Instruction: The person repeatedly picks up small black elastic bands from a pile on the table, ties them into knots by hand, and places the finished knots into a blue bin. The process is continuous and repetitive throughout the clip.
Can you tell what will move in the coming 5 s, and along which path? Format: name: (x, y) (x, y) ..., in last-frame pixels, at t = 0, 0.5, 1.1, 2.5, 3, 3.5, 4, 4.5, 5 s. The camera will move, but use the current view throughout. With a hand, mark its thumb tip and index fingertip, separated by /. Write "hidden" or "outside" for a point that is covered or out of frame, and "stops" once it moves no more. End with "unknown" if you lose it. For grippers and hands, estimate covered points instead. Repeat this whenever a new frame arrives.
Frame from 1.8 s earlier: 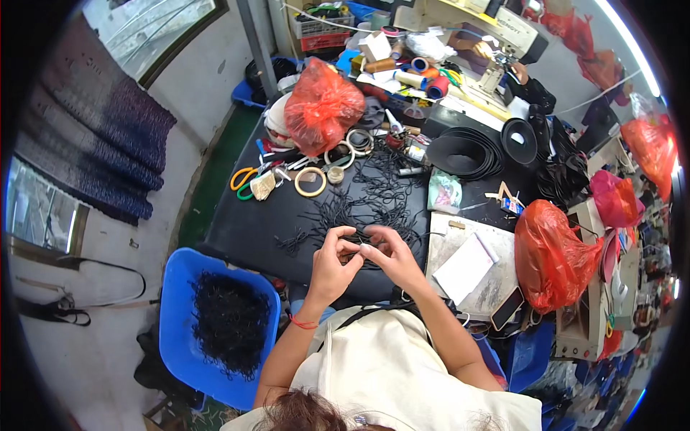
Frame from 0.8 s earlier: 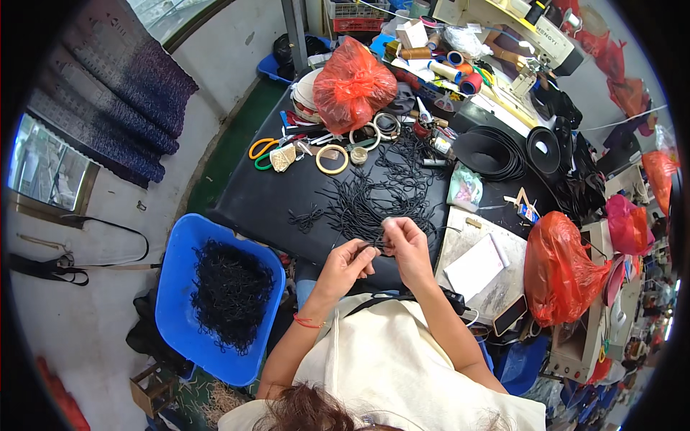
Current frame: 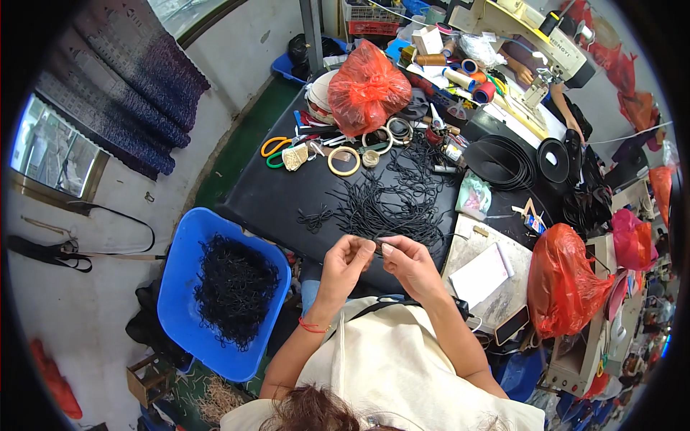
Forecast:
left hand: (368, 243)/(374, 245) (372, 251)/(379, 251) (372, 253)/(378, 252) (371, 254)/(372, 258) (362, 251)/(371, 247) (363, 247)/(364, 251) (350, 244)/(362, 243) (323, 222)/(312, 212) (350, 247)/(348, 237)
right hand: (386, 247)/(379, 244) (377, 239)/(371, 239) (386, 234)/(378, 243) (376, 242)/(383, 253) (394, 227)/(375, 242) (366, 245)/(368, 243) (389, 226)/(369, 241) (403, 264)/(406, 254) (396, 234)/(396, 229)

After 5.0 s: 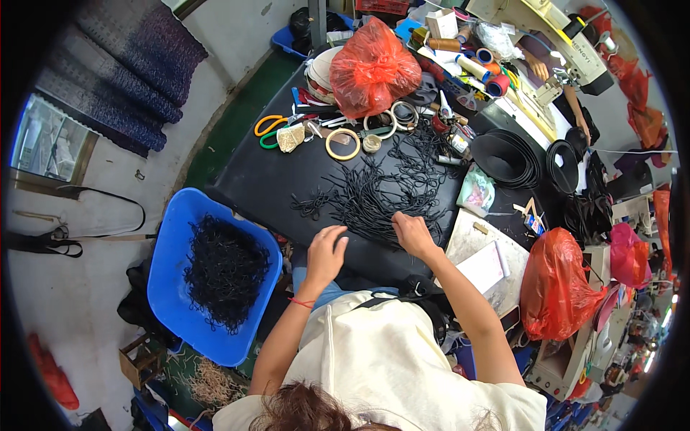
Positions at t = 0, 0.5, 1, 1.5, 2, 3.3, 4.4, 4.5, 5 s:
black elastic cord: hidden (383, 219) (363, 227) (361, 234) (362, 234) (367, 247) (372, 248) (370, 249) (363, 247)
left hand: (345, 239)/(344, 228) (364, 237)/(367, 236) (355, 227)/(361, 227) (356, 235)/(361, 236) (356, 241)/(363, 232) (366, 256)/(364, 244) (370, 254)/(373, 256) (365, 252)/(370, 254) (359, 245)/(364, 249)
right hand: (394, 225)/(394, 220) (404, 213)/(407, 209) (367, 236)/(364, 226) (373, 238)/(370, 231) (372, 244)/(370, 238) (368, 227)/(369, 233) (377, 225)/(373, 237) (379, 227)/(375, 237) (369, 247)/(363, 242)

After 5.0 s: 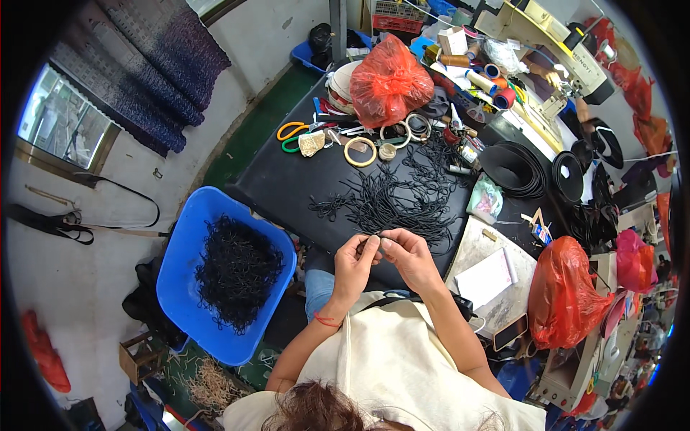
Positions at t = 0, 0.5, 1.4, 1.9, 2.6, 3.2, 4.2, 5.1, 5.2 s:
black elastic cord: (378, 240) (374, 233) (380, 234) (390, 247) (327, 212) hidden hidden hidden hidden
black elastic cord: hidden hidden hidden hidden hidden hidden (401, 216) (377, 229) (376, 228)
left hand: (375, 239)/(380, 244) (367, 224)/(377, 225) (370, 235)/(375, 229) (385, 254)/(388, 246) (336, 213)/(329, 207) (379, 236)/(381, 221) (383, 240)/(386, 237) (366, 224)/(371, 226) (370, 228)/(376, 228)
right hand: (385, 240)/(379, 236) (399, 232)/(398, 232) (403, 221)/(387, 232) (395, 229)/(397, 238) (381, 240)/(387, 232) (387, 230)/(389, 225) (419, 202)/(421, 198) (387, 232)/(385, 224) (385, 231)/(383, 224)

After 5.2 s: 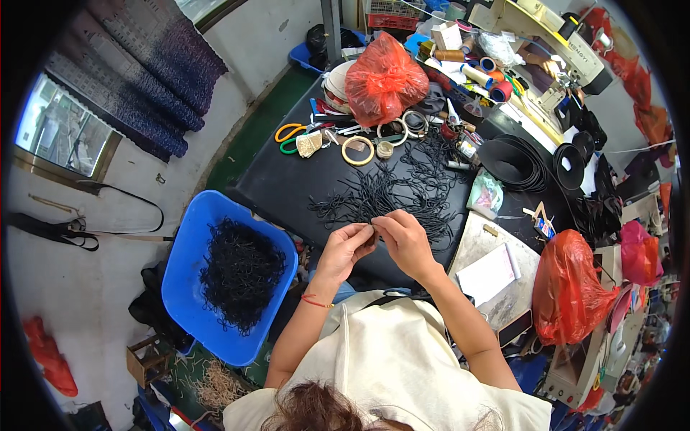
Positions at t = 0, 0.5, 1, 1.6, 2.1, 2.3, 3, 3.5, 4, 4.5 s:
black elastic cord: (373, 226) (376, 231) (364, 229) (364, 227) (379, 239) (380, 240) (379, 240) (370, 237) (364, 225) (375, 241)
left hand: (367, 226)/(374, 226) (368, 240)/(375, 233) (359, 228)/(362, 221) (366, 231)/(360, 225) (377, 249)/(375, 237) (377, 244)/(377, 238) (372, 246)/(379, 243) (365, 241)/(370, 241) (358, 220)/(369, 218) (370, 234)/(383, 241)
right hand: (381, 229)/(379, 222) (385, 228)/(385, 225) (376, 236)/(366, 231) (371, 226)/(377, 232) (377, 219)/(379, 227) (381, 217)/(382, 228) (386, 216)/(382, 227) (375, 240)/(373, 240) (383, 226)/(383, 222) (381, 215)/(372, 227)

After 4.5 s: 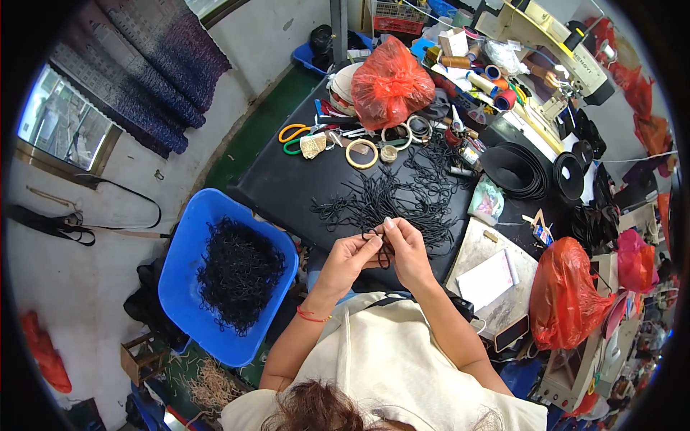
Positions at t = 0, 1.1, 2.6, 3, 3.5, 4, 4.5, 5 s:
black elastic cord: (381, 246) (329, 209) hidden hidden hidden hidden hidden hidden
black elastic cord: hidden hidden (372, 233) (376, 234) (375, 229) (371, 233) (373, 239) (383, 244)
left hand: (376, 238)/(389, 246) (334, 211)/(326, 205) (354, 223)/(360, 224) (369, 235)/(374, 236) (369, 237)/(376, 227) (366, 234)/(368, 227) (373, 249)/(368, 233) (380, 247)/(384, 247)
right hand: (388, 220)/(378, 232) (400, 224)/(398, 222) (388, 234)/(386, 228) (386, 235)/(385, 229) (384, 239)/(380, 234) (377, 236)/(377, 240) (377, 231)/(374, 233) (388, 220)/(386, 229)

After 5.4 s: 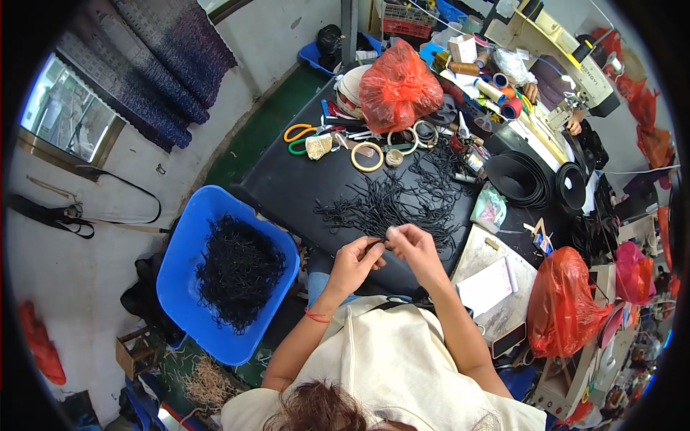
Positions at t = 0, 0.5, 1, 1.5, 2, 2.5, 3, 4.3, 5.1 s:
left hand: (382, 245)/(386, 245) (376, 241)/(379, 245) (372, 233)/(380, 233) (376, 242)/(385, 240) (386, 251)/(388, 252) (377, 249)/(380, 249) (375, 249)/(380, 242) (390, 228)/(391, 220) (388, 229)/(395, 229)
right hand: (393, 228)/(391, 234) (388, 245)/(385, 243) (391, 231)/(390, 220) (403, 221)/(394, 221) (393, 234)/(390, 246) (401, 227)/(394, 233) (389, 239)/(385, 243) (415, 234)/(414, 227) (403, 232)/(402, 224)

